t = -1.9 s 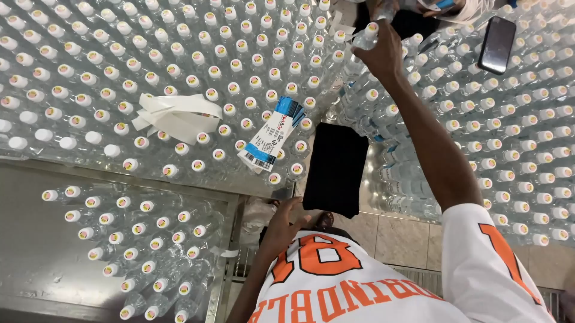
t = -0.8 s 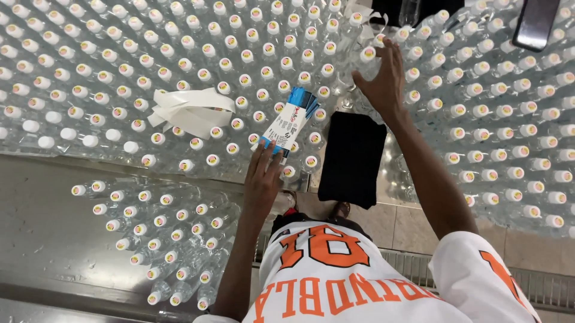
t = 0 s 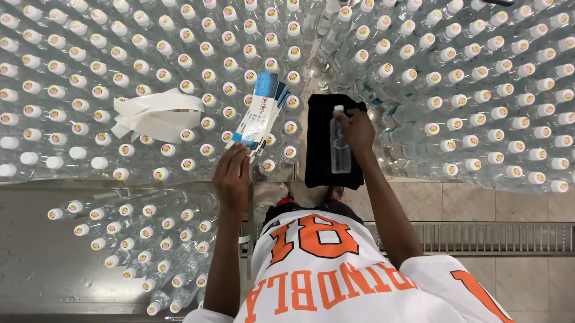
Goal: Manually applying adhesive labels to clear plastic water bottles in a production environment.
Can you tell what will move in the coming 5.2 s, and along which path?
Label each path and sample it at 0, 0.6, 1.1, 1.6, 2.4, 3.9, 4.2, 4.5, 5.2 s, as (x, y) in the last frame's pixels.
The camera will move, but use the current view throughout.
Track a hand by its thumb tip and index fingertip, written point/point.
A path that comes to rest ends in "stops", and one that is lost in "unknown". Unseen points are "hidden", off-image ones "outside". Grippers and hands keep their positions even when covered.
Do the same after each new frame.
clear plastic water bottle: (340, 142) (342, 139) (319, 143) (347, 138) stops
blue and white label: (257, 111) (261, 116) (284, 119) (341, 133) (390, 160) (409, 157) (401, 158) (374, 166) (409, 144)
white backing paper strip: hidden hidden hidden hidden hidden hidden hidden (357, 159) (147, 112)
left hand: (249, 155)/(249, 149) (238, 152)/(239, 146) (251, 153)/(248, 146) (311, 156)/(303, 143) (381, 156)/(374, 149) (409, 167)/(407, 146) (393, 160)/(399, 149) (359, 150)/(366, 148) (101, 115)/(98, 110)
right hand: (337, 113)/(349, 112) (335, 136)/(351, 124) (314, 145)/(331, 127) (370, 132)/(379, 123) (387, 154)/(384, 144) (411, 155)/(411, 153) (394, 163)/(395, 159) (377, 164)/(376, 161) (436, 153)/(436, 145)

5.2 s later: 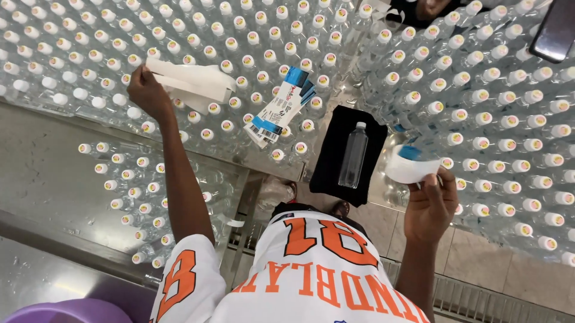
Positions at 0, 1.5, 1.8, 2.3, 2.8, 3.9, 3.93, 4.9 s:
clear plastic water bottle: (353, 156) (353, 156) (353, 156) (353, 156) (353, 156) (367, 157) (365, 158) (386, 172)
blue and white label: (411, 165) (358, 167) (354, 170) (354, 171) (353, 172) (380, 179) (379, 179) (387, 193)
white backing paper strip: (184, 76) (205, 73) (205, 73) (205, 73) (205, 73) hidden hidden hidden
left hand: (145, 67)/(145, 62) (346, 160)/(342, 162) (341, 163)/(335, 167) (340, 165)/(334, 169) (340, 166)/(334, 169) (370, 150)/(354, 135) (369, 147)/(354, 135) (397, 165)/(378, 146)
right hand: (436, 180)/(438, 173) (374, 172)/(372, 176) (371, 172)/(371, 174) (372, 173)/(370, 175) (368, 173)/(367, 176) (375, 194)/(403, 171) (377, 191)/(407, 172) (401, 190)/(402, 174)

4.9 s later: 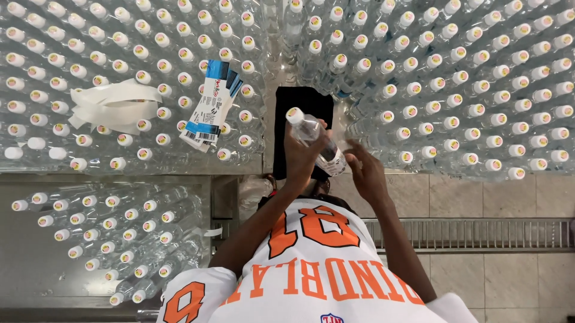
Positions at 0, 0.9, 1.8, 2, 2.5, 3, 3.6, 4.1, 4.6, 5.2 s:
clear plastic water bottle: (316, 144) (368, 139) (280, 52) (284, 44) (289, 50) stops
clear plastic water bottle: (250, 154) (250, 154) (250, 154) (250, 154) (250, 154) (255, 152) (314, 135) (290, 139) (308, 129) (308, 129)
blue and white label: (332, 162) (330, 146) hidden hidden hidden hidden hidden hidden hidden hidden
blue and white label: hidden hidden (210, 102) (210, 102) (210, 102) (210, 97) (191, 94) (254, 117) (301, 129) (318, 142)
left hand: (333, 132)/(312, 119) (339, 161)/(330, 131) (233, 178)/(230, 163) (203, 177)/(199, 164) (190, 152)/(190, 145) (210, 140)/(204, 124) (158, 143)/(160, 138) (223, 148)/(223, 143) (274, 139)/(271, 132) (303, 139)/(302, 133)
right hand: (345, 155)/(345, 139) (381, 148)/(395, 136) (274, 58)/(281, 31) (279, 54)/(289, 33) (269, 137)/(262, 116) (245, 157)/(258, 134) (306, 125)/(327, 127) (280, 131)/(301, 119) (321, 133)/(328, 125) (311, 143)/(312, 128)

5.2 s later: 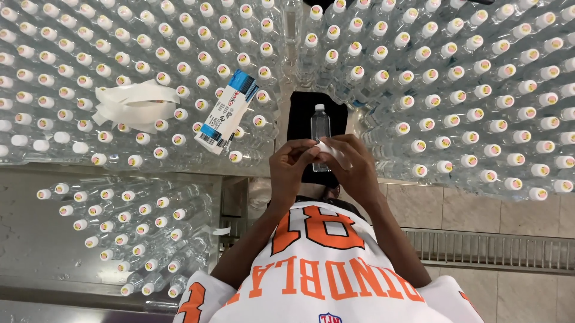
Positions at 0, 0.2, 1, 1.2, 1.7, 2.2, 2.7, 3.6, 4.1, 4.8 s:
blue and white label: (329, 153) (335, 150) (326, 150) (319, 153) (344, 145) (336, 155) (313, 167) (353, 136) (313, 139) (321, 148)
white backing paper strip: hidden hidden hidden hidden hidden hidden (314, 162) (126, 94) (138, 93) (138, 93)
left hand: (314, 149)/(314, 142) (322, 150)/(322, 142) (296, 134)/(294, 120) (311, 134)/(300, 114) (317, 154)/(319, 143) (331, 156)/(339, 143) (315, 160)/(316, 139) (69, 89)/(79, 81) (284, 140)/(311, 140) (307, 139)/(311, 136)
right hand: (322, 153)/(324, 138) (327, 154)/(335, 136) (359, 159)/(361, 156) (365, 155)/(366, 147) (373, 140)/(368, 138) (334, 161)/(335, 158) (315, 162)/(313, 157) (369, 146)/(368, 143) (347, 165)/(343, 167) (352, 182)/(339, 182)

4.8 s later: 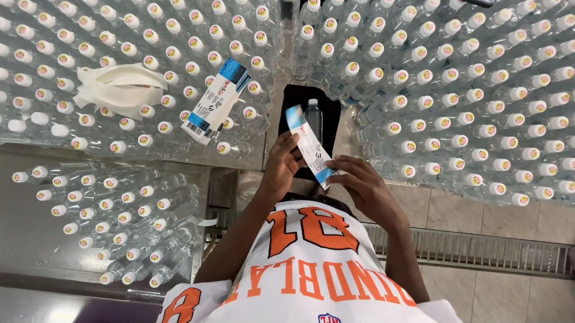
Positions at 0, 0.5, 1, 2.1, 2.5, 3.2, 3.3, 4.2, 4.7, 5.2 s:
clear plastic water bottle: (314, 127) (314, 127) (314, 127) (314, 127) (314, 127) (311, 131) (311, 130) (306, 137) (308, 142) (352, 137)
blue and white label: (310, 145) (308, 144) (309, 147) (310, 154) (310, 154) (310, 150) (312, 149) (325, 149) (323, 167) (327, 144)
left hand: (296, 135)/(301, 132) (296, 139)/(299, 141) (295, 145)/(294, 141) (297, 151)/(296, 154) (297, 151)/(295, 154) (304, 148)/(300, 150) (303, 148)/(299, 148) (315, 125)/(297, 117) (320, 127)/(303, 117) (359, 156)/(338, 109)
right hand: (339, 182)/(326, 181) (333, 171)/(336, 154) (318, 144)/(317, 148) (318, 151)/(319, 154) (317, 151)/(319, 156) (312, 150)/(328, 149) (312, 148)/(331, 146) (313, 163)/(328, 140) (332, 159)/(321, 146) (332, 143)/(360, 120)

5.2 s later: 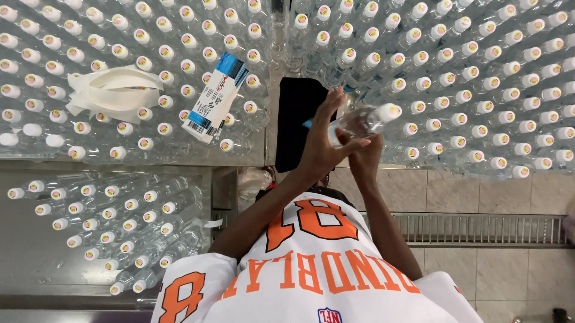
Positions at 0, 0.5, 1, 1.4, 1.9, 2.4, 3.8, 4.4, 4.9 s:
clear plastic water bottle: (359, 123) (372, 135) (344, 114) (301, 61) (291, 49) (299, 47) hidden hidden hidden
clear plastic water bottle: hidden hidden outside outside outside outside outside (332, 120) (296, 129)
blue and white label: (334, 133) (335, 142) (320, 120) hidden hidden hidden hidden hidden hidden
left hand: (369, 141)/(345, 95) (342, 154)/(336, 125) (313, 156)/(302, 121) (320, 157)/(312, 123) (317, 156)/(312, 127) (316, 158)/(309, 129) (217, 180)/(224, 169) (230, 170)/(238, 159) (216, 173)/(224, 162)
right hand: (338, 132)/(365, 106) (349, 138)/(365, 121) (330, 122)/(358, 101) (288, 63)/(316, 42) (282, 49)/(309, 34) (286, 55)/(307, 39) outside (347, 80)/(351, 81) (304, 109)/(319, 102)

